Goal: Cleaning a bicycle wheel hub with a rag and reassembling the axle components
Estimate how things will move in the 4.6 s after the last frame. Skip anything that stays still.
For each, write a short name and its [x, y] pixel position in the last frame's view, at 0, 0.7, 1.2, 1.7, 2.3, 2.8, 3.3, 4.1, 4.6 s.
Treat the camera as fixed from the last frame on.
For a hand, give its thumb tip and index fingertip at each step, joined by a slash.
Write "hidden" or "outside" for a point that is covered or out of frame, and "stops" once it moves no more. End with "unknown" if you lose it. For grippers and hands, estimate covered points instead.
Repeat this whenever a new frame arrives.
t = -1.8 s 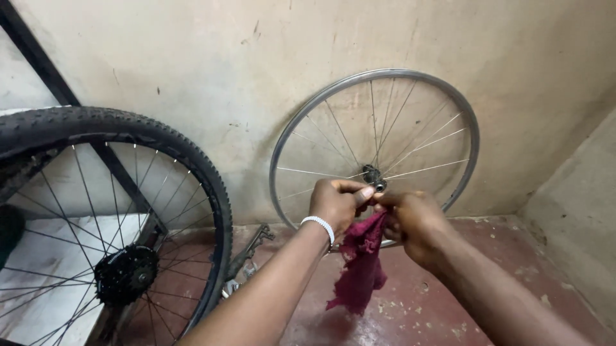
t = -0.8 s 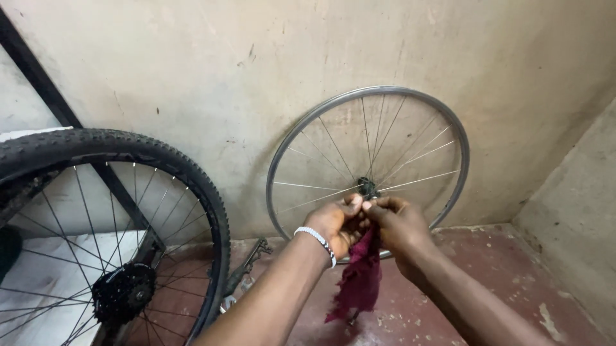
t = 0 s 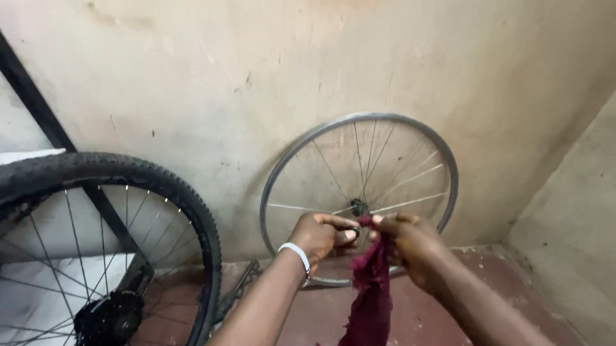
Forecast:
maroon rag: [371, 288] [356, 290] [375, 291] [361, 259] [367, 282] [348, 272] [382, 291] [349, 245] [365, 294]
small black cone nut: [355, 233] [346, 219] [360, 234] [350, 212] [339, 214] [343, 209] [351, 215] [342, 193] [349, 197]
left hand: [347, 235]/[355, 228] [343, 221]/[344, 222] [356, 231]/[371, 227] [346, 217]/[355, 217] [331, 211]/[343, 217] [335, 205]/[347, 210] [346, 210]/[354, 219] [333, 194]/[345, 197] [345, 196]/[356, 202]
right hand: [381, 221]/[371, 227] [356, 221]/[361, 214] [382, 214]/[389, 217] [386, 209]/[393, 207] [376, 216]/[383, 223] [359, 221]/[369, 223] [402, 208]/[387, 229] [355, 224]/[357, 223] [374, 213]/[363, 222]

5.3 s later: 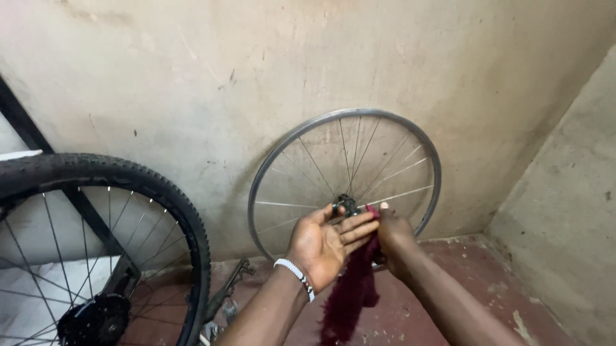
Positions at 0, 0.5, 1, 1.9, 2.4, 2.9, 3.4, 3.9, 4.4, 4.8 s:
maroon rag: [352, 284] [344, 266] [341, 283] [334, 271] [354, 283] [339, 269] [334, 295] [352, 262] [328, 284] [344, 267]
small black cone nut: [336, 209] [332, 204] [336, 201] [333, 201] [337, 206] [328, 201] [335, 208] [354, 216] [362, 234] [361, 235]
left hand: [328, 209]/[338, 214] [326, 202]/[340, 207] [330, 201]/[341, 209] [327, 200]/[338, 208] [329, 203]/[345, 213] [321, 200]/[335, 203] [330, 202]/[341, 207] [354, 215]/[354, 211] [365, 234]/[357, 215] [350, 210]/[358, 220]
right hand: [387, 207]/[370, 225] [342, 217]/[339, 210] [345, 217]/[353, 198] [334, 227]/[332, 211] [357, 209]/[360, 211] [347, 223]/[351, 219] [350, 216]/[354, 217] [361, 214]/[356, 215] [361, 207]/[355, 213] [356, 205]/[343, 215]

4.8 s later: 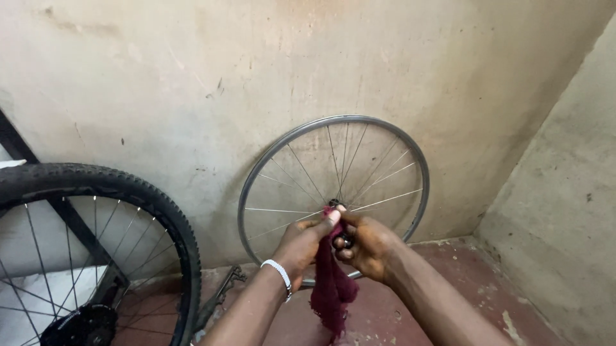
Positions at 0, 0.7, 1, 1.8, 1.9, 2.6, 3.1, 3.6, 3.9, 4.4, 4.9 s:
maroon rag: [330, 274] [309, 276] [317, 299] [317, 299] [320, 300] [302, 300] [315, 296] [307, 293] [316, 294] stops
small black cone nut: [346, 241] [361, 233] [357, 231] [354, 243] [354, 243] hidden hidden hidden hidden hidden hidden
small silver lock nut: hidden [348, 233] [346, 231] [333, 220] [337, 221] hidden hidden hidden hidden [333, 226] [337, 225]
left hand: [335, 217]/[343, 227] [325, 207]/[321, 210] [348, 241]/[343, 223] [329, 222]/[326, 218] [332, 223]/[331, 220] [336, 233]/[330, 231] [332, 235]/[329, 227] [327, 225]/[324, 221] [329, 230]/[324, 226] [328, 229]/[322, 222] [331, 229]/[329, 227]
right hand: [342, 212]/[329, 222] [356, 220]/[346, 218] [355, 218]/[339, 217] [341, 220]/[337, 227] [340, 217]/[337, 225] [346, 222]/[348, 227] [342, 229]/[344, 227] [339, 234]/[339, 225] [336, 239]/[338, 226] [332, 239]/[338, 224] [336, 241]/[338, 221]

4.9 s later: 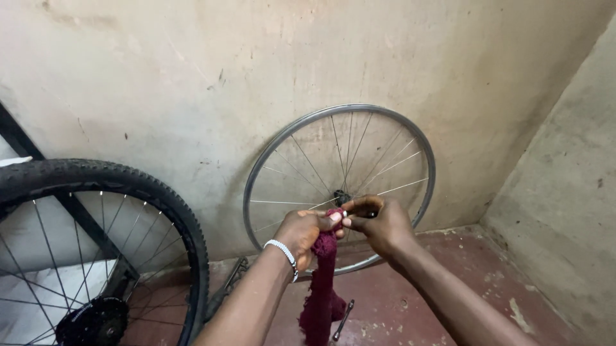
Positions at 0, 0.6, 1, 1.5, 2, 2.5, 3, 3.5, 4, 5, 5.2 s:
maroon rag: [321, 284] [318, 287] [319, 283] [323, 291] [316, 284] [325, 284] [319, 284] [334, 274] [321, 282] [333, 274] [327, 275]
small silver lock nut: [345, 213] [337, 217] [340, 212] [339, 219] hidden hidden hidden [344, 200] stops
left hand: [338, 217]/[336, 215] [332, 217]/[327, 216] [331, 216]/[328, 214] [330, 224]/[331, 222] [333, 213]/[331, 207] [347, 208]/[345, 214] [349, 211]/[344, 211] [337, 198]/[334, 201] [336, 199]/[330, 201] [339, 202]/[336, 207] [335, 202]/[333, 207]
right hand: [344, 229]/[345, 209] [340, 230]/[340, 212] [337, 221]/[340, 210] [342, 228]/[340, 217] [343, 215]/[341, 226] [352, 204]/[350, 216] [355, 208]/[358, 222] [348, 200]/[350, 202] [336, 212]/[340, 208] [351, 202]/[348, 196] [347, 203]/[344, 199]

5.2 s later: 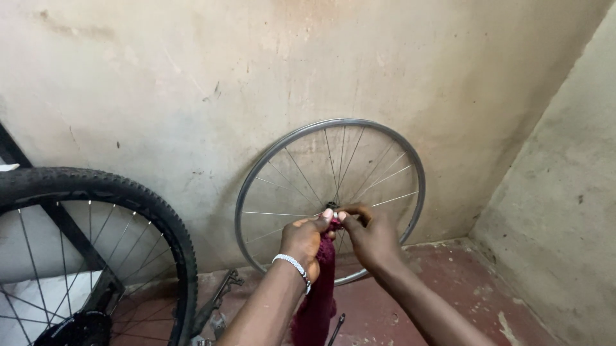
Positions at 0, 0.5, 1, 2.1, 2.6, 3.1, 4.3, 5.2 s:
maroon rag: [320, 288] [322, 293] [317, 287] [313, 291] [320, 291] [317, 285] [317, 293] [311, 303]
small silver lock nut: [336, 215] [330, 219] hidden hidden [352, 218] [350, 223] hidden hidden
left hand: [328, 214]/[327, 219] [323, 212]/[322, 217] [334, 214]/[331, 210] [332, 221]/[331, 216] [352, 225]/[349, 216] [325, 218]/[327, 210] [332, 227]/[334, 222] [338, 237]/[335, 231]
right hand: [341, 217]/[338, 212] [333, 226]/[330, 218] [339, 219]/[339, 221] [339, 211]/[340, 234] [355, 220]/[365, 234] [357, 213]/[345, 229] [352, 223]/[350, 218] [347, 235]/[343, 228]

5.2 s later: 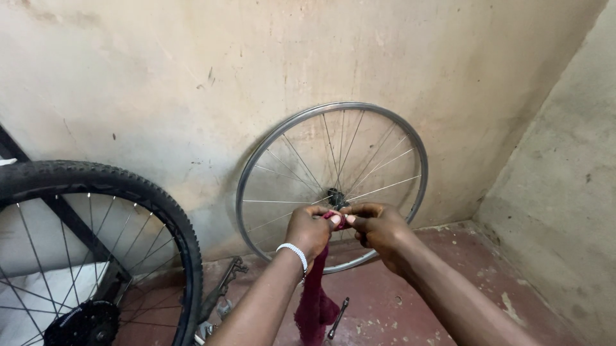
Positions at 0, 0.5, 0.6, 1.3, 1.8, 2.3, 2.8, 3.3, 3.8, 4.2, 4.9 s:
left hand: [340, 222]/[337, 216] [332, 218]/[325, 216] [331, 220]/[324, 217] [342, 227]/[349, 219] [343, 221]/[339, 218] [340, 223]/[341, 228] [334, 218]/[332, 218] [330, 215]/[330, 218] [328, 218]/[335, 218] [337, 216]/[335, 212] [328, 217]/[328, 208]
right hand: [348, 220]/[345, 213] [343, 223]/[336, 212] [342, 224]/[337, 214] [349, 222]/[346, 225] [347, 223]/[340, 215] [346, 221]/[341, 212] [346, 221]/[341, 205] [334, 221]/[337, 215] [339, 215]/[344, 227] [347, 212]/[349, 212] [342, 219]/[341, 222]

